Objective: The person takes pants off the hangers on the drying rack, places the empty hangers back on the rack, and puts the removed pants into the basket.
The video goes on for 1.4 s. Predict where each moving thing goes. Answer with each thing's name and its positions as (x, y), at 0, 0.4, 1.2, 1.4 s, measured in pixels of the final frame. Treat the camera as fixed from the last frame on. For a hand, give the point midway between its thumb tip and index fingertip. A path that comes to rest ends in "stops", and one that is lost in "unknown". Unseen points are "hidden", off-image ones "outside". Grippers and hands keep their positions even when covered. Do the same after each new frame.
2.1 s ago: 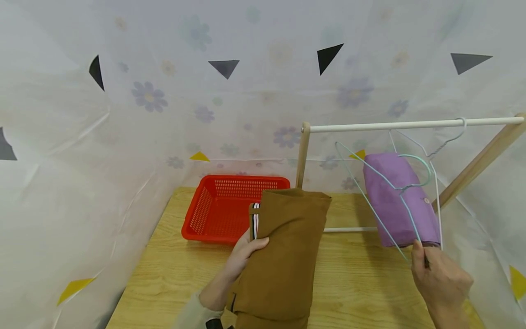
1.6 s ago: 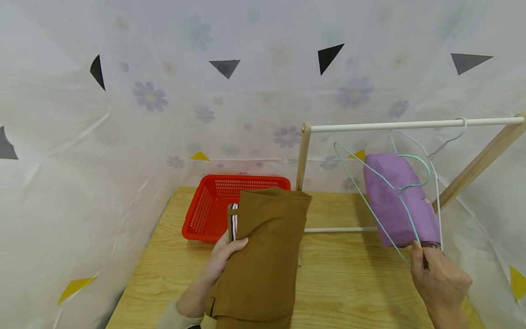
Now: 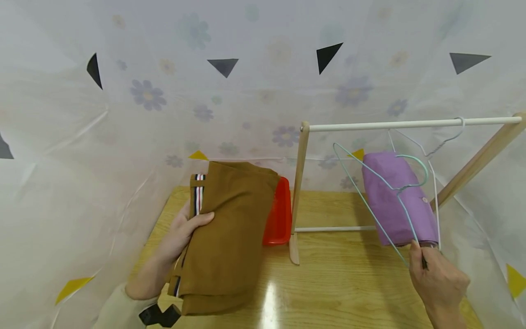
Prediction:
folded brown pants: (227, 235) (224, 214) (229, 185) hidden
left hand: (215, 204) (211, 188) (215, 168) unknown

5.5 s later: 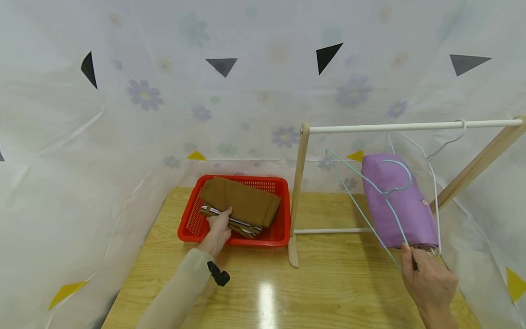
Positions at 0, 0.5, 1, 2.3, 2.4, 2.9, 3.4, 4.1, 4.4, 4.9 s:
left hand: (222, 211) (224, 211) (220, 214) (233, 190) (234, 189) (233, 190) (237, 196) (239, 210) stops

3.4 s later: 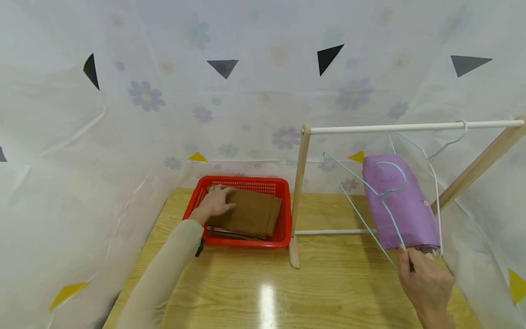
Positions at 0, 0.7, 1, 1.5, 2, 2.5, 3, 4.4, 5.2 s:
left hand: (238, 197) (240, 211) (240, 213) (241, 213) (241, 212) (253, 209) (271, 216) (278, 224) (277, 223)

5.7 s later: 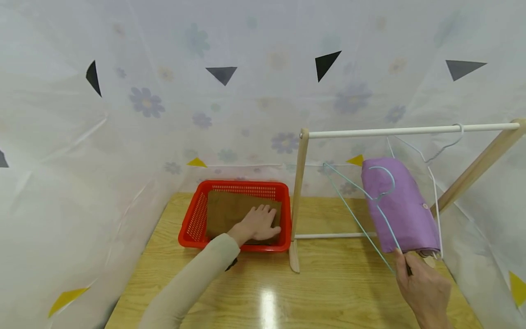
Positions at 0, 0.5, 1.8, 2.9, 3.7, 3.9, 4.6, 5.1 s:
light teal hanger: (370, 210) (369, 208) (366, 207) (363, 199) (358, 189) (357, 187) (355, 180) (351, 175)
left hand: (281, 220) (291, 212) (299, 199) stops
right hand: (408, 266) (409, 265) (405, 264) (404, 257) (402, 248) (402, 246) (395, 235) (388, 226)

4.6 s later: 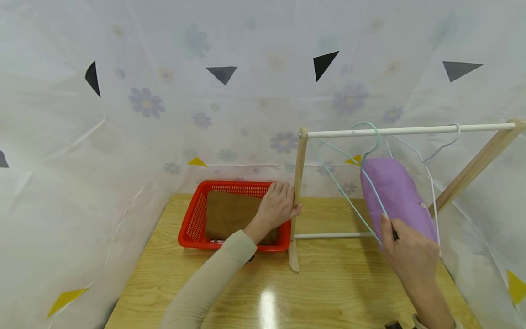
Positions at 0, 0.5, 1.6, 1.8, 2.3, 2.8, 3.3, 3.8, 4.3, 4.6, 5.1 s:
light teal hanger: (353, 180) (350, 175) (337, 177) (336, 178) (337, 179) (334, 186) stops
right hand: (394, 233) (386, 225) (368, 222) (367, 220) (369, 223) (387, 226) (408, 215) (427, 203) (434, 203) (434, 206) (436, 207)

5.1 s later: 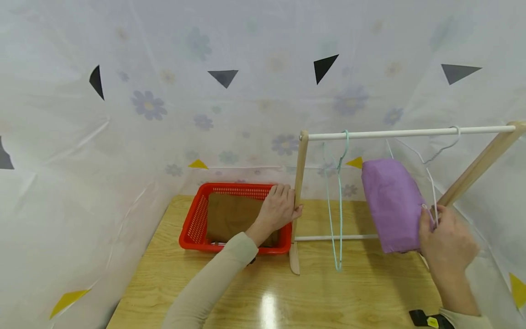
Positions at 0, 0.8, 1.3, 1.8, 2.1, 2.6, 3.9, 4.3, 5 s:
folded purple pants: (395, 207) (396, 208) (398, 209) (396, 208) (394, 211) (394, 216) (384, 237) (383, 241) (382, 247)
white hanger: (422, 170) (422, 171) (422, 169) (421, 165) (417, 166) (417, 171) (409, 191) (407, 197) (407, 203)
right hand: (437, 209) (443, 209) (449, 209) (453, 207) (452, 209) (455, 217) (444, 243) (442, 250) (439, 256)

